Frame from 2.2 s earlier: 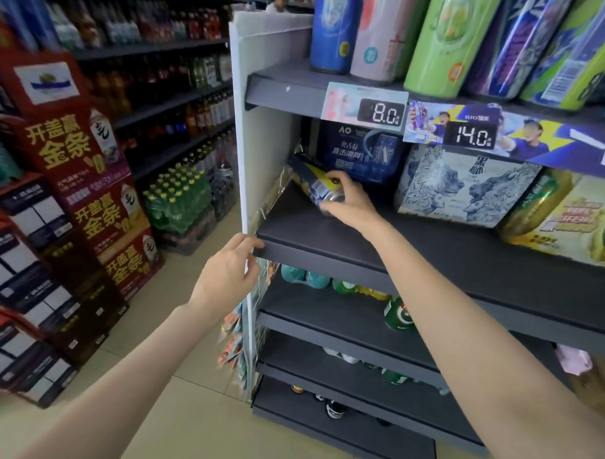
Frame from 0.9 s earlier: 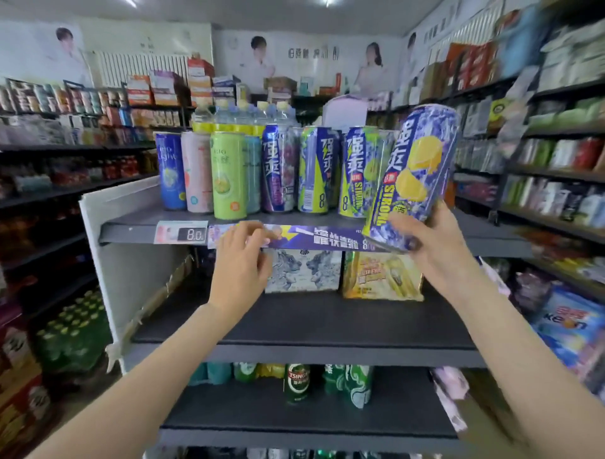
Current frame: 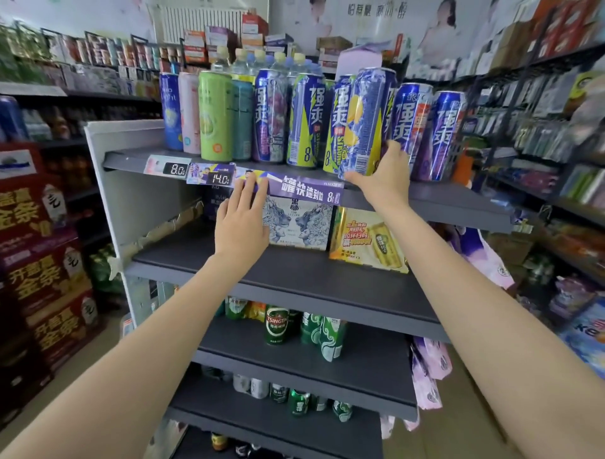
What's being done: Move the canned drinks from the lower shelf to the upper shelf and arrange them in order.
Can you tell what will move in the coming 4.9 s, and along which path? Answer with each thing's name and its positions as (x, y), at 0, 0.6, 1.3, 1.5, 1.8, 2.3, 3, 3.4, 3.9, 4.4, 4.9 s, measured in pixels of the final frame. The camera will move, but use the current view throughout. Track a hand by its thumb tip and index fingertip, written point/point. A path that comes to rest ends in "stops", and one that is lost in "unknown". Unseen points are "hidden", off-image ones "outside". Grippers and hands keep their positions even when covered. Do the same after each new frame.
purple can with red label: (441, 135) (441, 135) (441, 135) (441, 135) (441, 135) (441, 138) (433, 136) (428, 136) (426, 137) (420, 135) (432, 132)
purple can with red label: (407, 128) (407, 128) (407, 128) (407, 128) (407, 128) (409, 135) (394, 138) (394, 138) (394, 138) (397, 138) (407, 136)
left hand: (260, 221)/(260, 175) (254, 237)/(257, 194) (260, 231)/(264, 208) (327, 195)/(334, 171) (425, 165)/(425, 137) (421, 163)/(395, 137) (404, 173)/(376, 151) (403, 174)/(373, 151) (402, 173)/(374, 149) (404, 173)/(376, 148) (401, 169)/(386, 148)
right hand: (347, 168)/(390, 137) (351, 180)/(375, 153) (421, 202)/(432, 184) (442, 183)/(455, 169) (462, 166)/(473, 149) (433, 168)/(445, 148) (421, 162)/(433, 152) (417, 164)/(429, 157) (417, 165)/(425, 159) (411, 164)/(418, 158) (420, 149)/(427, 141)

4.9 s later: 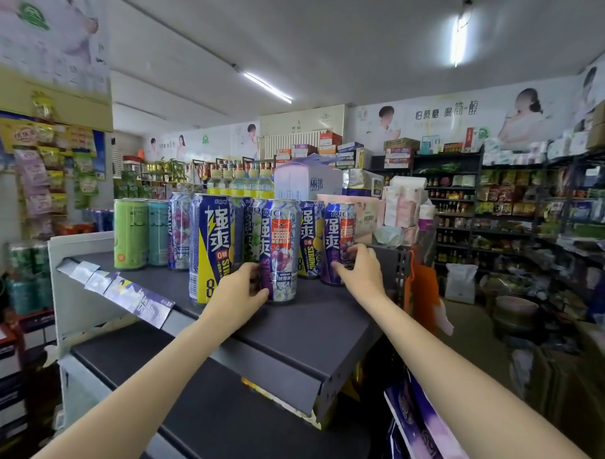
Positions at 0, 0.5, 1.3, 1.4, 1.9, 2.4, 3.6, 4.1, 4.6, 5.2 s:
blue and yellow lemon can: (216, 248) (209, 247) (206, 247) (206, 247) (197, 246) (177, 240) (167, 240) (161, 239) (165, 238) (236, 243)
purple can with red label: (338, 242) (333, 231) hidden hidden hidden hidden hidden hidden hidden hidden
purple can with red label: (280, 250) (293, 250) (299, 246) (299, 246) (289, 245) (247, 235) (247, 235) (247, 235) (247, 235) hidden
blue and green Strong can: (254, 230) (254, 230) (254, 230) (254, 230) (254, 230) (244, 241) (223, 239) (171, 230) (171, 230) hidden
blue and green Strong can: (176, 241) (176, 241) (176, 241) (176, 241) (176, 241) (176, 241) (176, 241) (191, 240) (249, 248) (287, 250)
left hand: (266, 288)/(259, 262) (230, 267)/(203, 248) (209, 271)/(209, 238) (208, 270)/(210, 238) (203, 266)/(203, 239) (181, 260)/(196, 239) (173, 262)/(198, 239) (174, 262)/(197, 242) (185, 260)/(189, 243) (255, 267)/(258, 255)
right hand: (330, 261)/(348, 250) (279, 277)/(309, 253) (292, 284)/(342, 269) (295, 283)/(342, 269) (300, 284)/(332, 269) (246, 263)/(277, 250) (265, 261)/(268, 264) (216, 271)/(241, 253) (249, 276)/(284, 262) (279, 277)/(313, 265)

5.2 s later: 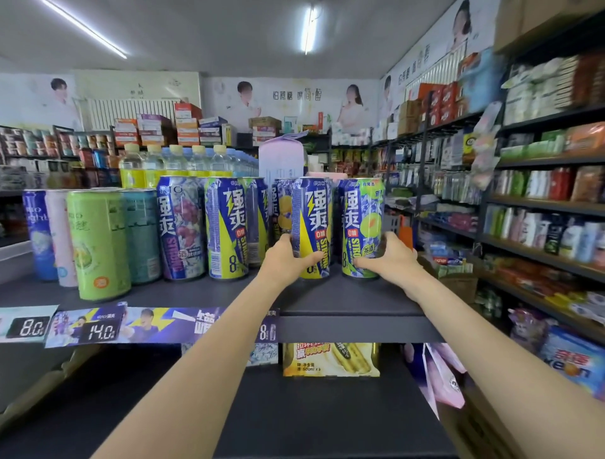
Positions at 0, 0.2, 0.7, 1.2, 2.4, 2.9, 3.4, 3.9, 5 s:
blue and green Strong can: (227, 228) (227, 228) (227, 228) (154, 221) (193, 229) (250, 227) (274, 230) (281, 229) (280, 228)
blue and green Strong can: (253, 221) (253, 221) (253, 221) (264, 221) (279, 220) stops
left hand: (322, 250)/(301, 240) (323, 251)/(310, 239) (253, 232)/(252, 224) (220, 240)/(208, 230) (230, 258)/(207, 237) (273, 261)/(244, 230) (282, 265)/(266, 232) (291, 266)/(272, 234) (183, 252)/(162, 215)
right hand: (355, 254)/(373, 238) (357, 256)/(373, 239) (349, 237)/(364, 211) (246, 232)/(265, 219) (275, 252)/(282, 221) (333, 235)/(374, 197) (326, 251)/(384, 206) (343, 257)/(379, 218) (213, 245)/(231, 212)

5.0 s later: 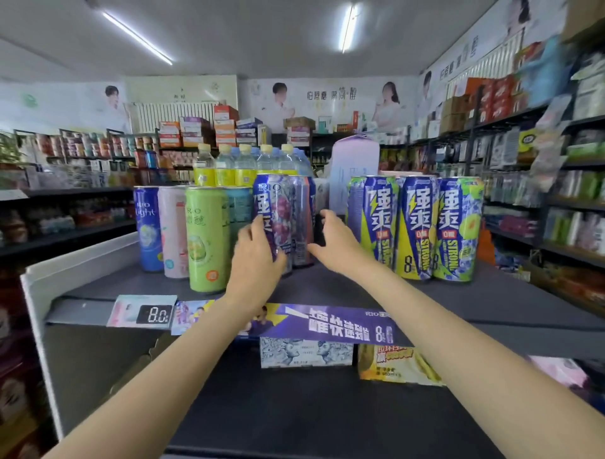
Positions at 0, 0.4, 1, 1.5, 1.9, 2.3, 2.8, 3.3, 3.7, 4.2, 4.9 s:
purple grape Strong can: (274, 224) (273, 224) (274, 222) (275, 222) (276, 222) (276, 223) (320, 223) (329, 220) (329, 220) (329, 214) (329, 214)
blue and pink Strong can: (302, 221) (307, 220) (318, 218) (321, 217) (325, 216) (323, 216) hidden hidden hidden hidden hidden
blue and red Strong can: hidden hidden hidden hidden hidden hidden (290, 215) (290, 215) (290, 215) (290, 215) (277, 220)
left hand: (281, 248)/(260, 211) (278, 243)/(256, 204) (282, 250)/(246, 214) (285, 253)/(258, 236) (284, 253)/(258, 237) (285, 259)/(261, 233) (328, 259)/(302, 233) (341, 256)/(313, 234) (341, 253)/(310, 232) (219, 241)/(215, 210) (228, 236)/(203, 214)
right hand: (306, 242)/(320, 209) (290, 241)/(312, 221) (302, 241)/(334, 222) (315, 246)/(344, 215) (324, 243)/(344, 221) (319, 252)/(332, 224) (362, 248)/(375, 193) (354, 248)/(371, 189) (355, 259)/(377, 201) (277, 229)/(287, 180) (263, 223)/(296, 189)

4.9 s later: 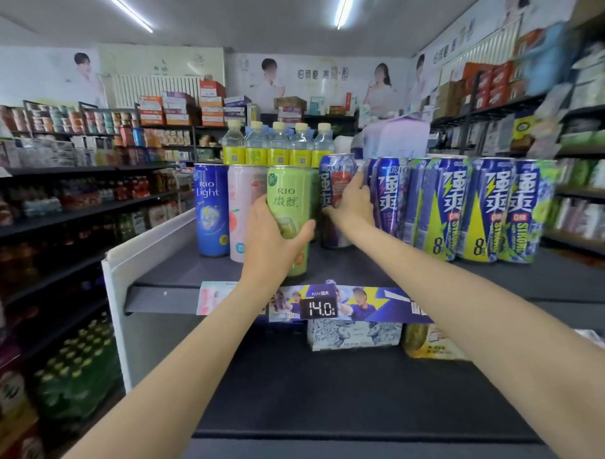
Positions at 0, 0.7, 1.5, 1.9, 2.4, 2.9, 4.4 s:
blue and red Strong can: (337, 202) (394, 207) (399, 209) stops
light green RIO can: (288, 221) (287, 222) (288, 221) (264, 222) (259, 221) stops
light green RIO can: (314, 204) (314, 204) (314, 204) (314, 204) (315, 201) (326, 202) (330, 207)
left hand: (310, 218)/(278, 194) (311, 218)/(282, 198) (314, 220)/(280, 195) (292, 228)/(247, 193) (286, 226)/(240, 191) stops
right hand: (325, 205)/(359, 170) (371, 232)/(418, 200) (385, 226)/(426, 190) (311, 213)/(328, 195) (306, 205)/(315, 188) (325, 202)/(340, 183) (316, 225)/(347, 202)

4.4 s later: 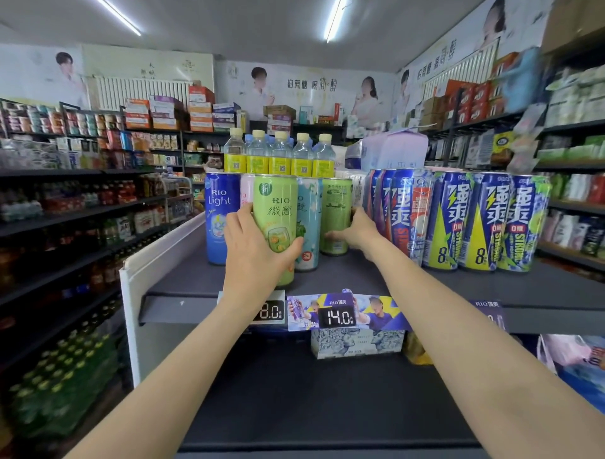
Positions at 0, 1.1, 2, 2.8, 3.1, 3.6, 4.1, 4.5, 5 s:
light green RIO can: (274, 230) (277, 230) (349, 224) stops
light green RIO can: (336, 217) (338, 216) (344, 204) stops
teal RIO can: (307, 224) (307, 224) (307, 224) (307, 224) (307, 224) (309, 220) (303, 216) (309, 215) (312, 211)
left hand: (300, 236)/(253, 201) (295, 251)/(259, 205) (362, 248)/(333, 230) (342, 243)/(332, 225) (274, 213)/(268, 182) (278, 215)/(255, 170) (278, 215)/(256, 172) (279, 216)/(253, 172) (278, 223)/(245, 167)
right hand: (322, 234)/(351, 211) (325, 236)/(356, 216) (402, 244)/(423, 194) (396, 245)/(409, 201) (321, 231)/(328, 167) (296, 230)/(302, 172) (304, 201)/(298, 173) (309, 181)/(304, 189) (334, 209)/(337, 172)

